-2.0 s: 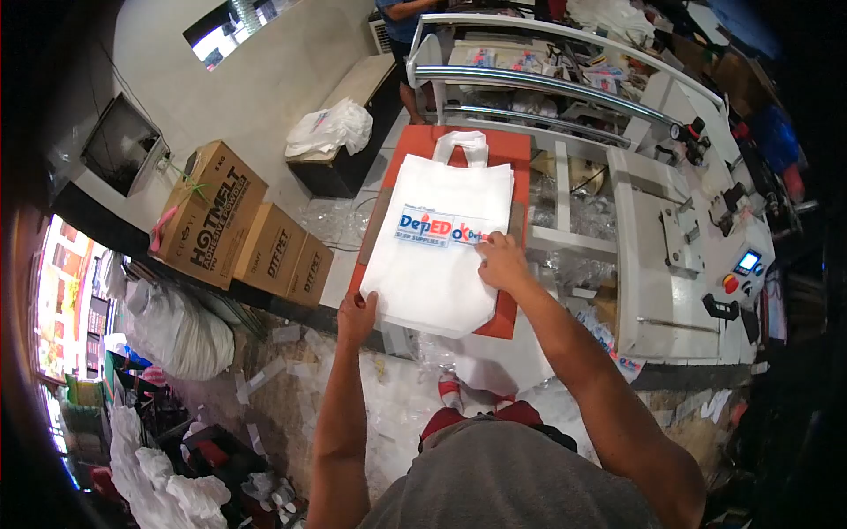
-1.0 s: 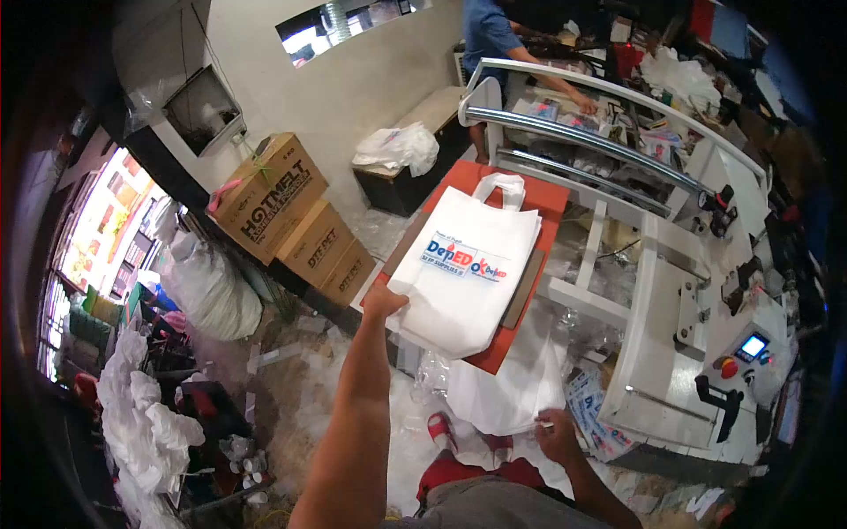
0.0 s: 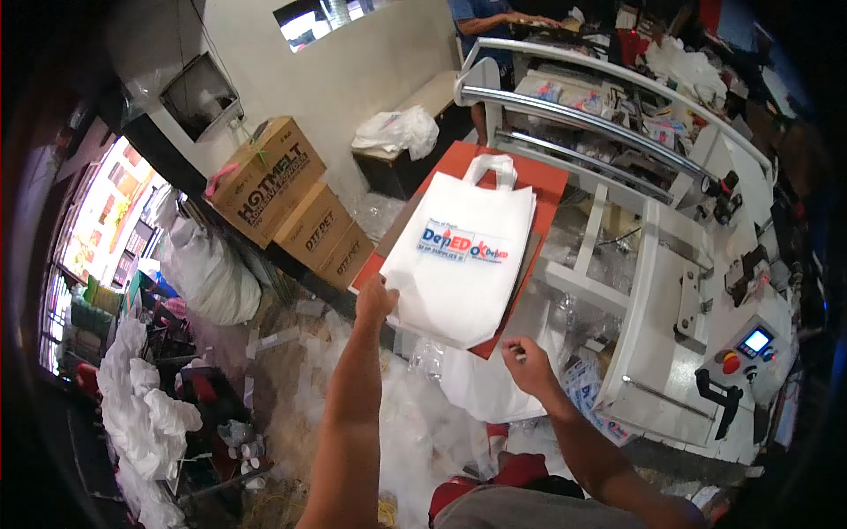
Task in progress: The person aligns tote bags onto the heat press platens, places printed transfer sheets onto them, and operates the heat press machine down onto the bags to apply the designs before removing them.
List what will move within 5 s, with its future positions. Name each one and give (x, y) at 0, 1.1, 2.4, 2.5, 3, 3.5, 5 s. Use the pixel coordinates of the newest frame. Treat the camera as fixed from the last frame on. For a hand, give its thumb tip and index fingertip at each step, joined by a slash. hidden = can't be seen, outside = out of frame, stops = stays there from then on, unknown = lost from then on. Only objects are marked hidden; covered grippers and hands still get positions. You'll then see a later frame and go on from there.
white tote bag with DepED print: (458, 258) (391, 276) (361, 226) (371, 280) (387, 272) (407, 283) hidden
stack of printed white tote bags: hidden (479, 253) (391, 242) (386, 286) (402, 279) (428, 294) hidden
left hand: (395, 287)/(382, 276) (349, 280)/(353, 269) (344, 263)/(363, 260) (325, 253)/(357, 263) (357, 276)/(362, 267) (379, 251)/(366, 227) unknown
right hand: (506, 349)/(508, 342) (482, 289)/(507, 295) (398, 260)/(429, 240) (420, 333)/(438, 322) (443, 300)/(450, 295) (455, 482)/(468, 483) unknown

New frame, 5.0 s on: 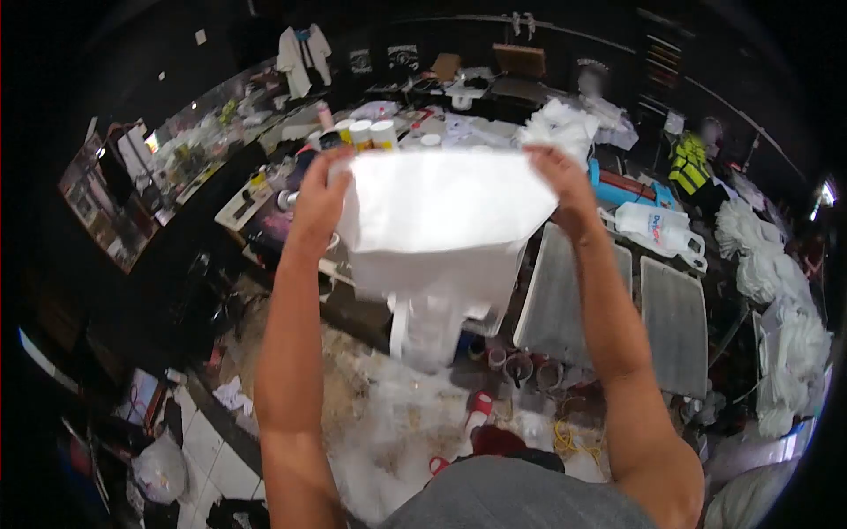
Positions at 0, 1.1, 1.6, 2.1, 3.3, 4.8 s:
white tote bag with DepED print: (437, 225) (452, 207) (481, 274) hidden hidden hidden
stack of printed white tote bags: (437, 245) (451, 223) hidden hidden hidden hidden
left hand: (345, 169)/(348, 149) (412, 217)/(414, 206) unknown
right hand: (534, 152)/(523, 148) (487, 255)/(491, 254) unknown

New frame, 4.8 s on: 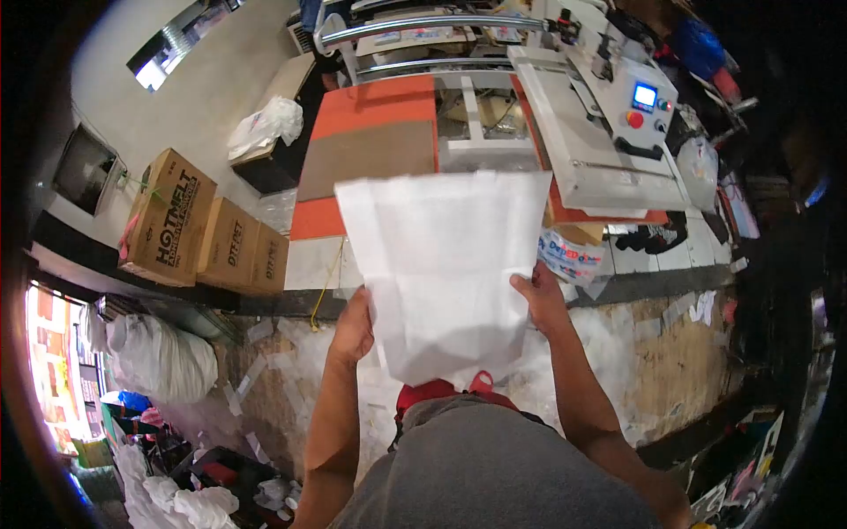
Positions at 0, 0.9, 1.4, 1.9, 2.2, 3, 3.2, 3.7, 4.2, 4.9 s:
plain white tote bag: (443, 271) (338, 117) (362, 156) (361, 150) (365, 157) (360, 157) (363, 160) (353, 154) (362, 160) (364, 163)
left hand: (376, 289)/(385, 278) (289, 118)/(290, 106) (319, 156)/(320, 142) (352, 149)/(354, 133) (339, 141)/(337, 126) (311, 200)/(306, 209) (309, 203)/(306, 212) (309, 182)/(307, 181) (336, 165)/(337, 146) (336, 182)/(343, 148)
right hand: (513, 273)/(513, 261) (392, 82)/(411, 66) (410, 135)/(418, 128) (364, 151)/(361, 134) (381, 138)/(390, 119) (412, 184)/(424, 192) (416, 190)/(425, 198) (393, 167)/(399, 165) (385, 157)/(389, 142) (383, 170)/(384, 138)

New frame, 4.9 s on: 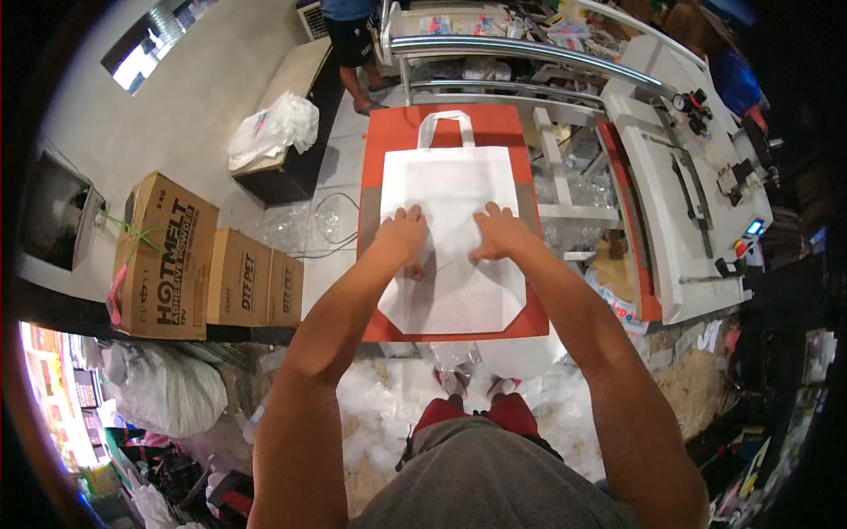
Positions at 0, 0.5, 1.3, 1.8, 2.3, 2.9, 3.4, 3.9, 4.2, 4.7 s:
left hand: (417, 269)/(422, 216) (442, 266)/(436, 212) (405, 295)/(417, 218) (435, 276)/(427, 224) (449, 269)/(436, 214) (350, 280)/(330, 263) (444, 441)/(434, 437) (460, 442)/(451, 443) (447, 431)/(440, 431) (501, 416)/(494, 406)
right hand: (482, 259)/(479, 209) (481, 253)/(485, 209) (498, 289)/(496, 212) (479, 238)/(479, 218) (478, 252)/(467, 215) (553, 311)/(564, 287) (626, 332)/(629, 332) (645, 319)/(647, 320) (653, 320)/(654, 320) (629, 346)/(628, 344)

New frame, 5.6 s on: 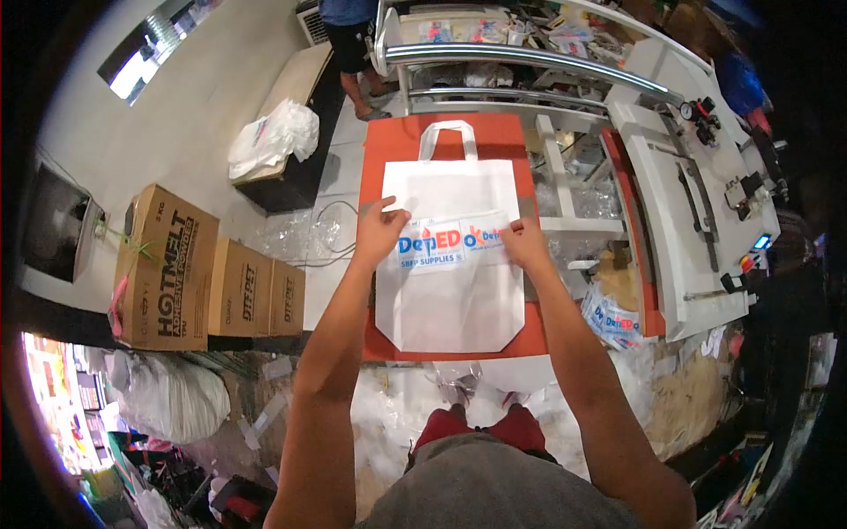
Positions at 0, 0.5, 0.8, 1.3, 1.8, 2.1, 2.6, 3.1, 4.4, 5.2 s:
DepED logo transfer sheet: (453, 243) (443, 238) (441, 239) (442, 242) (444, 239) (442, 240) (443, 244) (448, 243) (440, 262) (440, 262)
white heat press head with control box: (705, 212) (705, 212) (705, 212) (705, 212) (705, 212) (705, 212) (705, 212) (705, 212) (699, 212) (555, 226)
left hand: (403, 214)/(395, 202) (424, 252)/(428, 230) (403, 264)/(394, 238) (402, 265)/(394, 242) (422, 255)/(423, 231) (419, 254)/(418, 230) (405, 264)/(403, 240) (405, 265)/(404, 239) (346, 407)/(347, 402) (415, 431)/(413, 429)
right hand: (507, 230)/(513, 226) (466, 254)/(466, 233) (462, 257)/(465, 234) (458, 257)/(462, 234) (457, 257)/(461, 233) (463, 255)/(469, 229) (470, 256)/(477, 230) (471, 257)/(477, 230) (720, 271)/(729, 271) (617, 310)/(615, 301)

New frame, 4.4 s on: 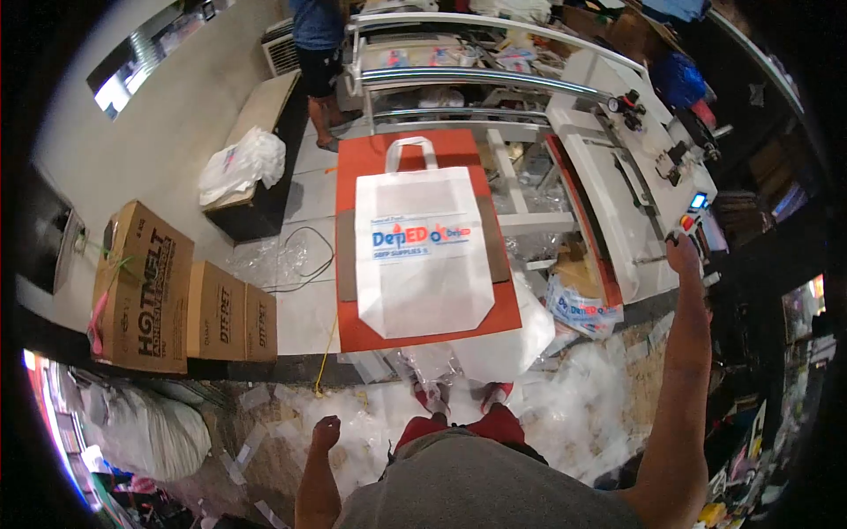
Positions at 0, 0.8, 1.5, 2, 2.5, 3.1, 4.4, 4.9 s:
white heat press head with control box: (642, 192) (507, 210) (403, 222) stops
plain white tote bag: (510, 344) (510, 344) (510, 344) (510, 344) (502, 323) (544, 335) (730, 297) (659, 224)
left hand: (333, 416)/(333, 411) (404, 430)/(403, 430) (469, 504)/(473, 504) (452, 495)/(450, 493) (537, 501)/(532, 505) (570, 440)/(538, 441) (703, 287)/(708, 267) (628, 202)/(626, 193)
right hand: (668, 237)/(677, 236) (574, 264)/(571, 259) (557, 306)/(550, 282) (580, 335)/(582, 331) (516, 295)/(522, 292) (562, 359)/(563, 353) (739, 269)/(741, 259) (669, 204)/(669, 201)

